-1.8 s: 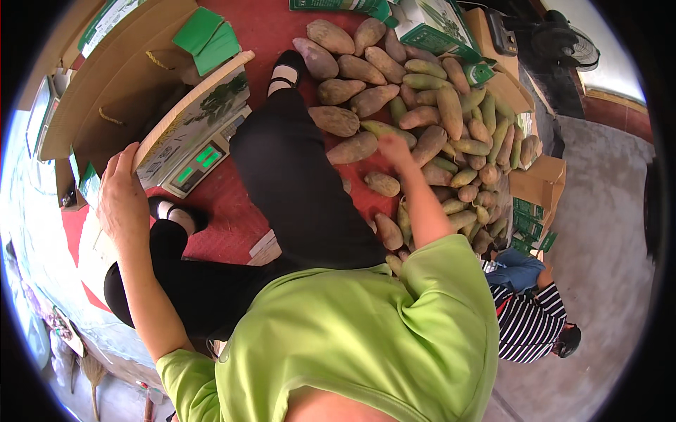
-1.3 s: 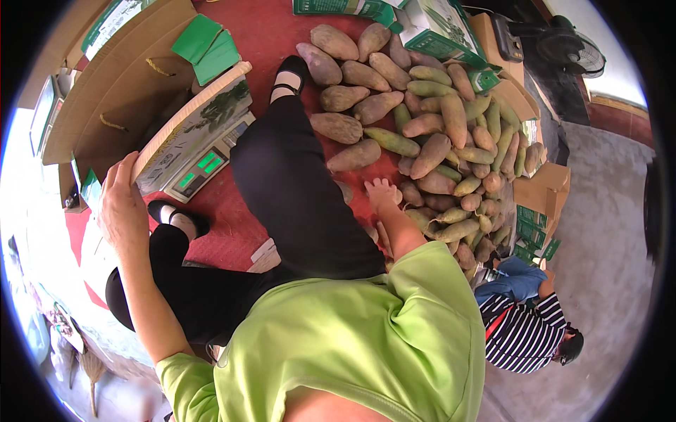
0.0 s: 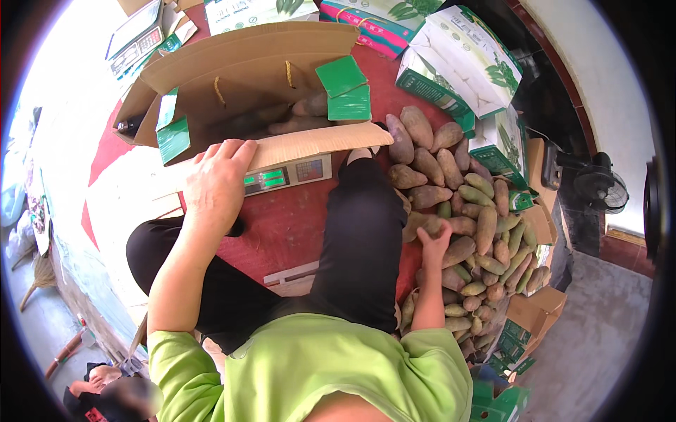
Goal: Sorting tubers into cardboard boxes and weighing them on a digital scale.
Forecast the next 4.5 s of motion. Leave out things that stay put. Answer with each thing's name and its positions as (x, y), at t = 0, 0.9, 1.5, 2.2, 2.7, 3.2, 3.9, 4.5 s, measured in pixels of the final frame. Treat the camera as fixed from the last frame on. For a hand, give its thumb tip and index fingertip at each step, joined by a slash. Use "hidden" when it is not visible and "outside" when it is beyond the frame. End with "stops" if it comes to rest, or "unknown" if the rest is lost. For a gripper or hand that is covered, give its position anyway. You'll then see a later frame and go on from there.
green and white cardboard box: (259, 105) (260, 106) (274, 112) (274, 103) (266, 103) (261, 104) (258, 105) (272, 114)
short brown tuber: (425, 225) (291, 111) stops
oblong green tuber: hidden (421, 282) (399, 258) (400, 254) (403, 255) (439, 188) (260, 105) (260, 105)
left hand: (239, 163)/(251, 142) (237, 160)/(250, 141) (228, 155)/(245, 137) (228, 164)/(246, 143) (235, 166)/(249, 145) (243, 163)/(254, 146) (242, 161)/(252, 146) (229, 152)/(246, 134)
right hand: (421, 230)/(442, 220) (364, 102)/(375, 70) (392, 265)/(395, 262) (386, 258)/(392, 259) (398, 261)/(395, 261) (432, 222)/(435, 203) (305, 90)/(310, 53) (426, 220)/(427, 216)

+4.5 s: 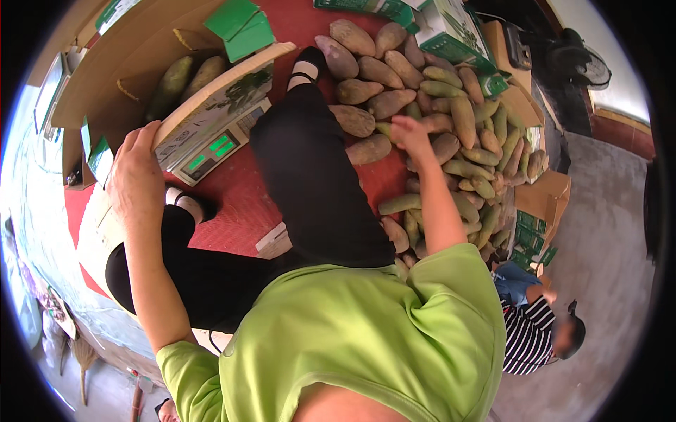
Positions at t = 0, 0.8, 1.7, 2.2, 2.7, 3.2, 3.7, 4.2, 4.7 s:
long green tuber: (404, 204) (409, 202) (404, 165) hidden (88, 83) hidden hidden hidden hidden
left hand: (144, 148)/(153, 122) (140, 148)/(149, 122) (151, 152)/(158, 126) (156, 149)/(163, 125) (159, 148)/(161, 126) (154, 139)/(156, 121) (140, 126)/(121, 114) (126, 123)/(115, 113) (111, 132)/(109, 120)
right hand: (393, 126)/(392, 122) (398, 201)/(402, 197) (388, 171)/(391, 161) (356, 32)/(344, 26) (189, 57)/(177, 65) (372, 49)/(364, 40) (388, 164)/(385, 157) (359, 180)/(356, 175) (361, 182)/(358, 176)

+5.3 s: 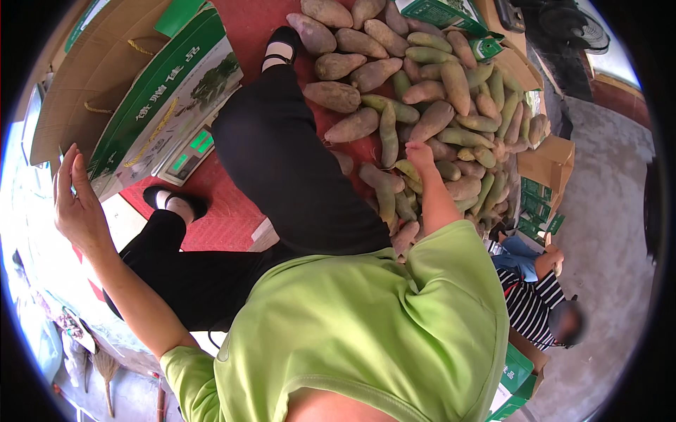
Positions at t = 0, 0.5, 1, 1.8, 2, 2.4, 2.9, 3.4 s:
green and white cardboard box: (137, 97) (137, 97) (137, 97) (118, 111) (117, 107) (116, 109) (121, 110) (121, 112)
slender curved green tuber: (389, 134) (389, 134) (386, 150) (379, 108) (366, 15) (98, 72) (111, 133) (111, 133)
left hand: (77, 158)/(75, 146) (77, 161)/(76, 151) (80, 159)/(79, 151) (98, 163)/(93, 170) (103, 159)/(98, 170) (100, 158)/(94, 166) (87, 157)/(84, 159) (29, 205)/(36, 189)
right hand: (406, 150)/(405, 145) (395, 147)/(397, 140) (374, 124)/(390, 102) (391, 98)/(400, 79) (413, 26)/(434, 4) outside (332, 107)/(329, 105) (324, 51)/(320, 45)

